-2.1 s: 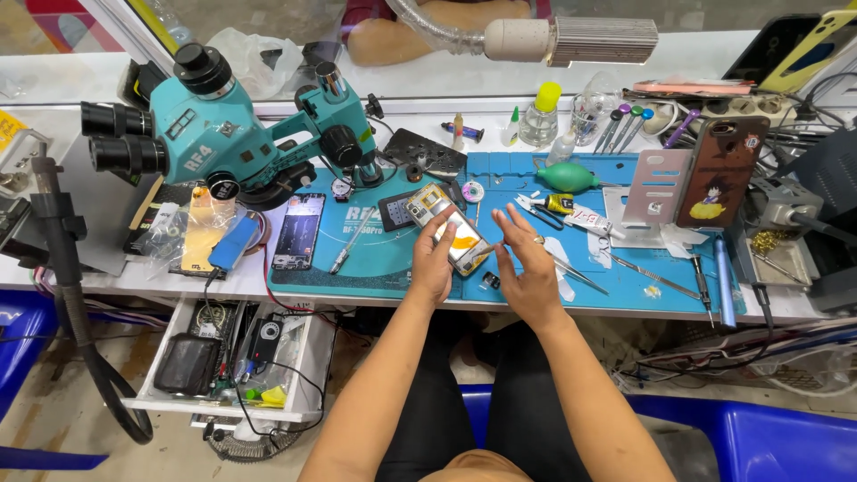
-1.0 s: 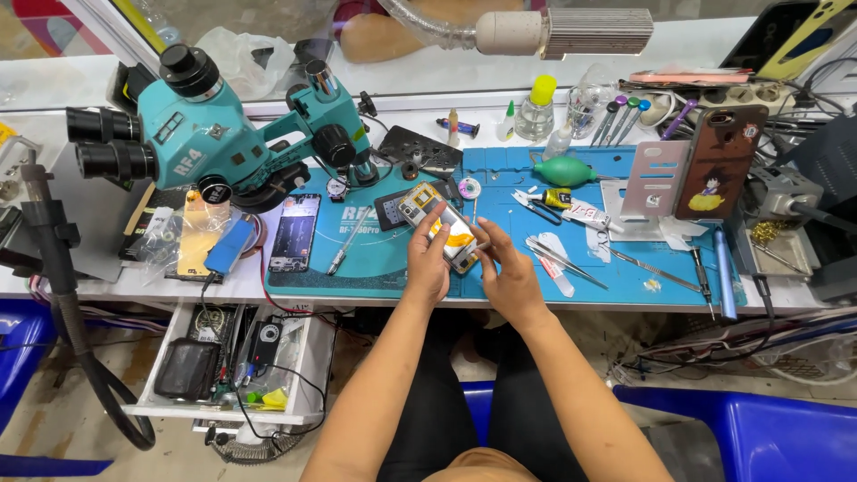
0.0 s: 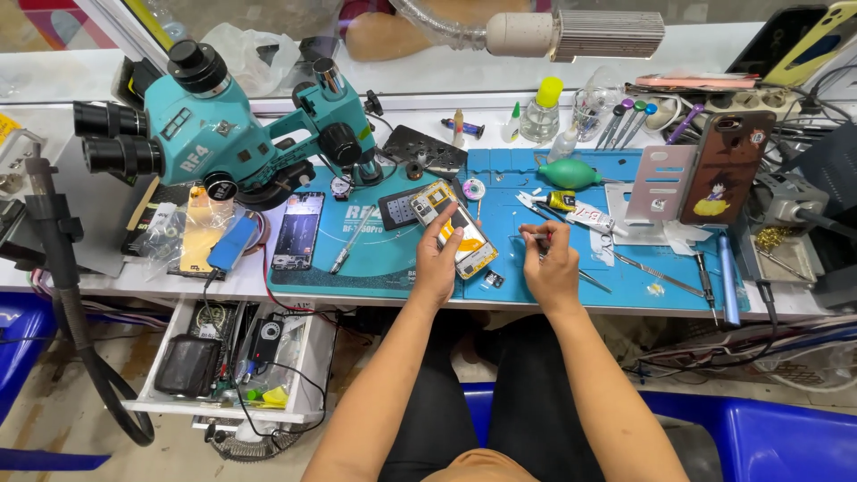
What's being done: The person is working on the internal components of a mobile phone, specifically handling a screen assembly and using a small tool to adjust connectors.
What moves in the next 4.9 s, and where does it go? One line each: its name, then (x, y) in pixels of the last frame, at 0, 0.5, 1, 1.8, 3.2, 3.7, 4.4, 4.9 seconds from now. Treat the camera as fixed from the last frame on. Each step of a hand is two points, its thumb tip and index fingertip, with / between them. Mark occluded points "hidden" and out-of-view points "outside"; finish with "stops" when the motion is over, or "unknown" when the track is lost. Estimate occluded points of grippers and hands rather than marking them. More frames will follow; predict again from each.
opened smartphone with orange flex cable: (453, 230) (463, 235) (468, 238) (470, 240) (482, 253) stops
silver precision screwdriver with red cap: (534, 237) (542, 234) (527, 240) (529, 239) (533, 216) (535, 206) (534, 206) (528, 208)
left hand: (468, 233)/(461, 205) (484, 232)/(492, 223) (477, 233)/(483, 237) (477, 237)/(481, 243) (491, 259)/(465, 205) (496, 265)/(463, 204) (502, 264)/(490, 227) (501, 266)/(490, 227)
right hand: (528, 235)/(539, 230) (535, 229)/(560, 226) (516, 236)/(540, 233) (517, 234)/(542, 228) (520, 213)/(538, 213) (525, 202)/(548, 180) (534, 202)/(537, 178) (532, 204)/(541, 178)

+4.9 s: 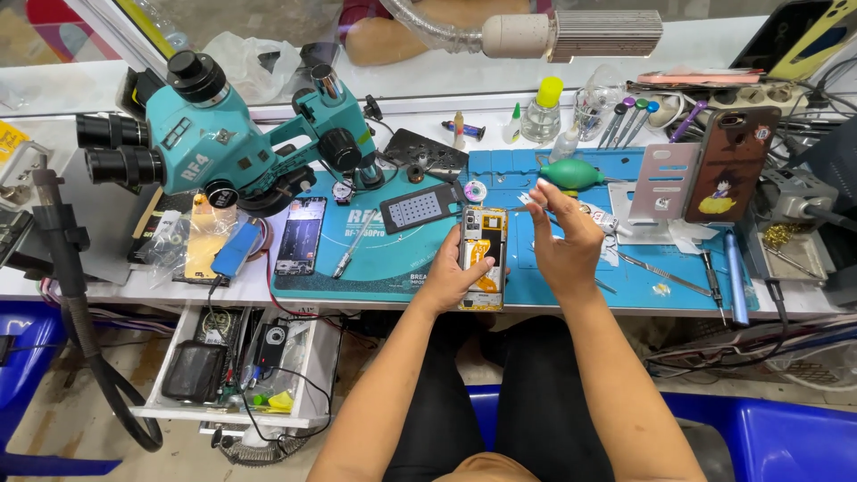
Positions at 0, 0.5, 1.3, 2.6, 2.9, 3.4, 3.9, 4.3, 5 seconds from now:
right hand: (532, 204)/(541, 178) (530, 208)/(540, 182) (525, 216)/(542, 199) (519, 219)/(530, 201) (511, 215)/(516, 194) (521, 207)/(524, 182) (525, 204)/(524, 178) (523, 206)/(530, 184) (515, 214)/(524, 184)

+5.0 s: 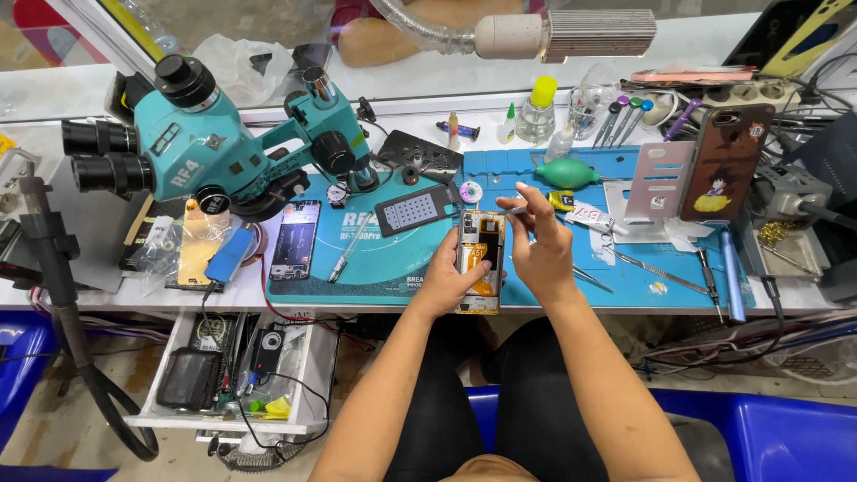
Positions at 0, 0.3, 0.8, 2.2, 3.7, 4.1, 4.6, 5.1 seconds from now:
silver precision screwdriver with red cap: (516, 210) (511, 213) (560, 213) (541, 232) (518, 239) (504, 233) (485, 224) (493, 230)
left hand: (501, 268)/(490, 233) (500, 267)/(490, 233) (487, 255)/(470, 224) (491, 247)/(497, 237) (496, 269)/(458, 205) (487, 266)/(441, 200) (474, 265)/(433, 198) (475, 274)/(445, 203)
right hand: (510, 215)/(520, 185) (507, 216)/(513, 190) (549, 213)/(575, 195) (538, 231)/(557, 218) (495, 241)/(509, 227) (476, 240)/(485, 226) (465, 224)/(460, 195) (474, 231)/(466, 210)

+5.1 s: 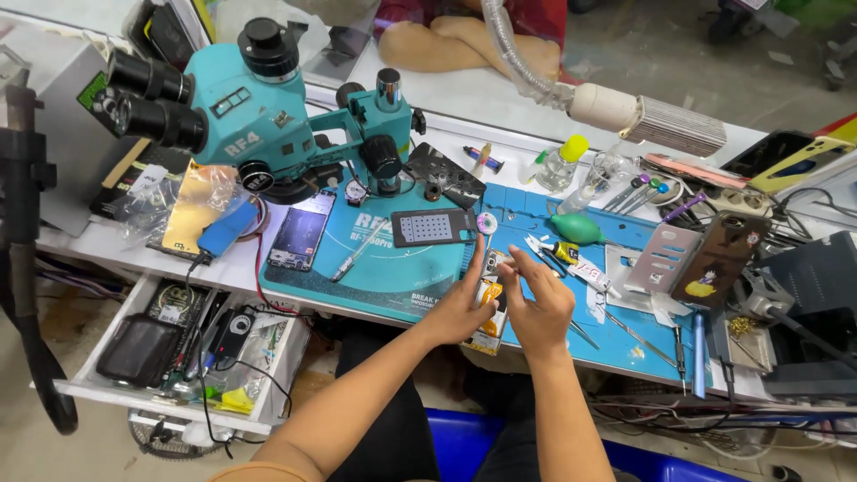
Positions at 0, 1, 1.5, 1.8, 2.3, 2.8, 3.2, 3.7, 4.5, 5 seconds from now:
opened smartphone with orange flex cable: (491, 301) (482, 282) (485, 275) (483, 274) (479, 264) (486, 268) (493, 273) (498, 278) stops
silver precision screwdriver with red cap: (510, 265) (552, 309) (552, 309) (552, 309) (557, 315) (639, 316) (621, 297) (606, 287) (559, 284) (543, 305)
metal tweezers: (583, 333) (583, 333) (583, 333) (583, 333) (583, 333) (617, 329) (640, 344) stops
left hand: (497, 307)/(482, 231) (486, 280)/(449, 228) (490, 280)/(462, 227) (491, 274)/(478, 239) (476, 253)/(476, 235) (489, 264)/(455, 223) (498, 274)/(455, 223) (515, 282)/(517, 256) (512, 278)/(511, 277) (500, 262)/(521, 255)

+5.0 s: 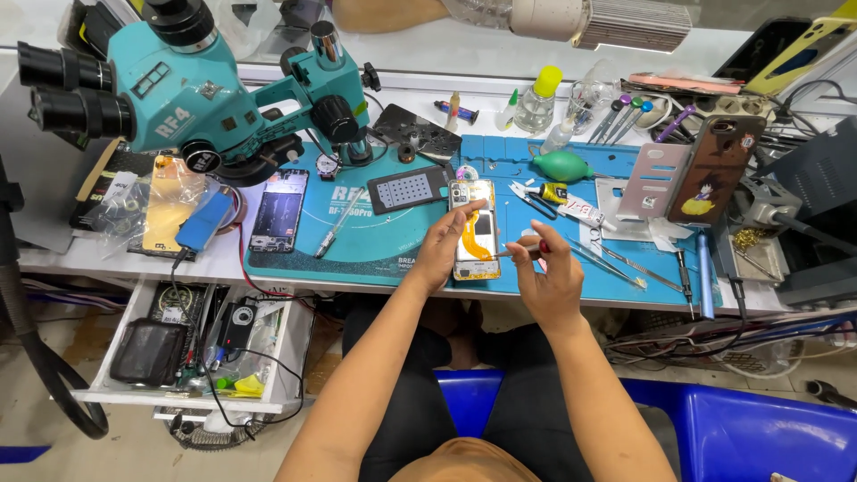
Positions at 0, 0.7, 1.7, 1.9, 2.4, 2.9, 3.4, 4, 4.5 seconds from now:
opened smartphone with orange flex cable: (474, 230) (472, 229) (467, 224) (464, 223) (457, 215) (462, 221) (473, 232) stops
silver precision screwdriver with red cap: (520, 250) (505, 256) (501, 254) (501, 253) (547, 246) (552, 255) (549, 240) (540, 238) (541, 239)
left hand: (465, 212)/(489, 203) (477, 230)/(482, 200) (473, 227)/(483, 206) (469, 227)/(477, 205) (471, 225)/(471, 198) (475, 228)/(482, 202) (489, 232)/(492, 222) (489, 235)/(488, 232) (490, 236)/(491, 232)
right hand: (513, 243)/(535, 224) (506, 254)/(507, 222) (509, 252)/(508, 224) (492, 256)/(500, 226) (540, 246)/(557, 240) (545, 244)/(554, 252) (553, 235)/(571, 243) (541, 229)/(560, 236) (538, 228)/(561, 238)

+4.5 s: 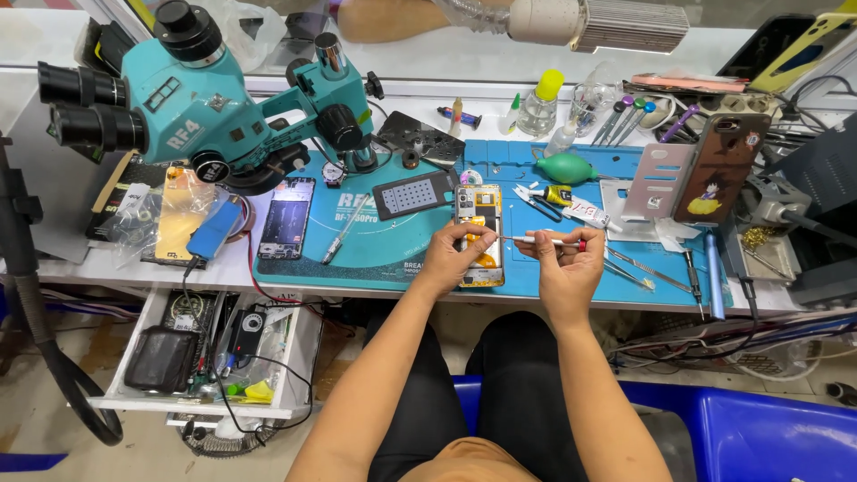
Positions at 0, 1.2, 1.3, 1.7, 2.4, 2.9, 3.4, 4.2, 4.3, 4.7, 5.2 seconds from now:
opened smartphone with orange flex cable: (479, 236) (484, 240) (487, 239) (480, 242) (473, 241) (471, 246) (461, 225) (466, 227) (469, 229) stops
silver precision screwdriver with red cap: (545, 241) (534, 227) (533, 222) (525, 212) (514, 207) (515, 211) (531, 222) (536, 222) (546, 223) (535, 235) (535, 234)
left hand: (494, 238)/(495, 235) (482, 227)/(463, 181) (489, 237)/(461, 186) (487, 240)/(485, 213) (481, 240)/(474, 213) (483, 241)/(479, 215) (467, 219)/(440, 187) (480, 223)/(480, 201) (483, 225)/(486, 211) (481, 223)/(487, 219) (486, 230)/(484, 230)
right hand: (542, 230)/(565, 239) (529, 224)/(542, 216) (527, 220)/(538, 203) (534, 206)/(551, 176) (514, 203)/(529, 171) (506, 208)/(526, 183) (534, 215)/(542, 221) (540, 216)/(548, 224) (549, 219)/(561, 227) (538, 227)/(556, 234) (531, 229)/(553, 230)

